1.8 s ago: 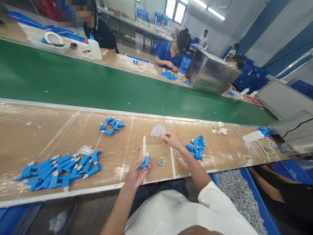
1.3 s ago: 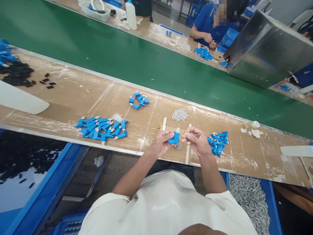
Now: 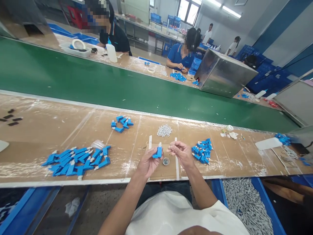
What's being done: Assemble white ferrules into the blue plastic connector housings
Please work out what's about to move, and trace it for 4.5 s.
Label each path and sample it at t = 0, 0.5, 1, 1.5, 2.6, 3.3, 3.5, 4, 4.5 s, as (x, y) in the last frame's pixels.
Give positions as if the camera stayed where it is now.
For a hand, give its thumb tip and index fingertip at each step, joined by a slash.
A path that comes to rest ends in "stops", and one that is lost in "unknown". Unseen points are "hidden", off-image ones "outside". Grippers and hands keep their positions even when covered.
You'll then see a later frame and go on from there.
blue connector housing with white tip: (158, 153) (161, 156) (171, 158) (169, 156) (168, 156) (170, 157) (170, 156) (139, 138) (112, 124)
left hand: (160, 149)/(159, 149) (164, 153)/(165, 152) (174, 155)/(173, 157) (169, 152)/(168, 152) (168, 152)/(168, 152) (169, 154)/(168, 155) (171, 154)/(169, 156) unknown
right hand: (171, 146)/(170, 145) (176, 151)/(173, 152) (185, 156)/(180, 156) (175, 152)/(174, 154) (172, 152)/(173, 154) (173, 155)/(171, 151) (170, 153)/(169, 149) (189, 155)/(186, 153) (207, 140)/(207, 137)

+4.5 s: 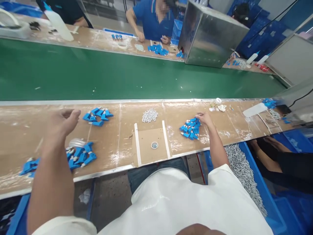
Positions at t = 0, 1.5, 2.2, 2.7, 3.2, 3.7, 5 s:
blue connector housing with white tip: (197, 120) (162, 129) (168, 129) (172, 133) (168, 131) (164, 132) (140, 137)
thin applicator stick: hidden hidden hidden hidden hidden (187, 136) (159, 142)
left hand: (79, 113)/(79, 116) (168, 135)/(169, 134) (164, 123)/(164, 123) (175, 135)/(177, 132) (182, 136)/(178, 130) (170, 139)/(170, 133) (140, 138)/(137, 133)
right hand: (197, 117)/(197, 115) (182, 153)/(184, 144) (165, 128)/(166, 127) (178, 140)/(175, 135) (179, 139)/(179, 134) (183, 137)/(182, 135) (156, 141)/(154, 143)

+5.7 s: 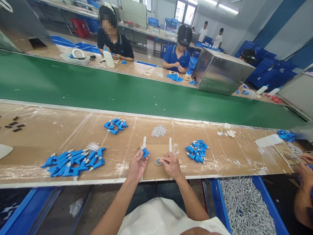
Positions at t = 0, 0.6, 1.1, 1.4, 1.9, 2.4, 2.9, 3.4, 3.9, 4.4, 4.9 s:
blue connector housing with white tip: (145, 153) (148, 154) (154, 158) (153, 157) (153, 158) (152, 158) (143, 159) (144, 159) (143, 159) (148, 150) (151, 152)
thin applicator stick: (162, 159) (164, 155) (162, 153) (161, 152) (160, 152) (162, 152) (162, 150) hidden hidden hidden hidden
left hand: (144, 152)/(145, 146) (149, 151)/(148, 152) (155, 152)/(153, 157) (155, 153)/(154, 157) (155, 153)/(153, 157) (153, 153)/(153, 157) (144, 154)/(145, 156) (145, 155)/(145, 157) (146, 154)/(148, 153) (148, 145)/(150, 147) (150, 147)/(153, 150)
right hand: (159, 160)/(158, 161) (165, 152)/(165, 154) (165, 151)/(164, 151) (163, 153)/(160, 152) (162, 153)/(159, 153) (169, 150)/(166, 150) (163, 150)/(161, 144) (163, 135)/(161, 137) (162, 137)/(161, 139) (160, 148)/(161, 146) (157, 150)/(159, 149)

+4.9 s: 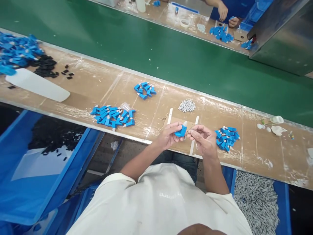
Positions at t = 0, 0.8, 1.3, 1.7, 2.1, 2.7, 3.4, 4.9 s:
blue connector housing with white tip: (182, 131) (181, 132) (182, 135) (181, 135) (182, 134) (182, 134) (183, 136) (180, 139)
left hand: (183, 126)/(183, 129) (183, 127)/(182, 130) (184, 130)/(183, 134) (184, 130)/(183, 133) (185, 130)/(183, 132) (184, 130)/(183, 131) (185, 133)/(184, 134) (182, 137)/(180, 139)
right hand: (192, 132)/(191, 130) (191, 129)/(189, 131) (186, 137)/(186, 138) (189, 132)/(189, 132) (186, 132)/(186, 134) (184, 133)/(185, 133) (186, 135)/(188, 135) (184, 139)/(182, 134)

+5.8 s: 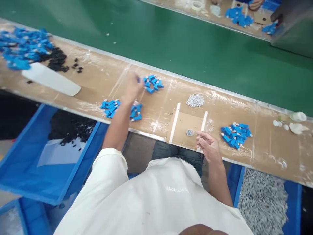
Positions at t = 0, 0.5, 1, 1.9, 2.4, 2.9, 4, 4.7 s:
blue connector housing with white tip: hidden (239, 126) (239, 125) (226, 117) (193, 128) (175, 125) (185, 134) (185, 136)
right hand: (196, 138)/(193, 132) (241, 127)/(240, 123) (241, 121)/(238, 120) (226, 117)/(223, 114) (198, 134)/(204, 123) (190, 131)/(190, 129) (204, 128)/(202, 128) (196, 134)/(194, 133)

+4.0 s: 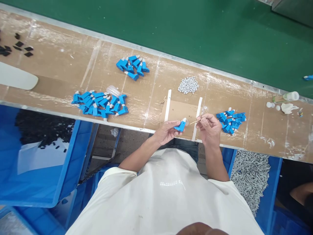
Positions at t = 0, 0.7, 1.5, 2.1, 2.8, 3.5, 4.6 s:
blue connector housing with white tip: (180, 126) (181, 128) (172, 122) (171, 120) (172, 118) (178, 126) (178, 130)
left hand: (181, 122)/(182, 125) (182, 123)/(181, 127) (173, 117)/(173, 119) (172, 116)/(172, 117) (173, 115)/(173, 116) (178, 121)/(177, 124) (182, 125)/(177, 128)
right hand: (202, 119)/(199, 118) (193, 126)/(191, 126) (193, 120)/(192, 120) (194, 94)/(194, 96) (187, 106)/(189, 109) (185, 123)/(184, 125) (186, 130)/(180, 131)

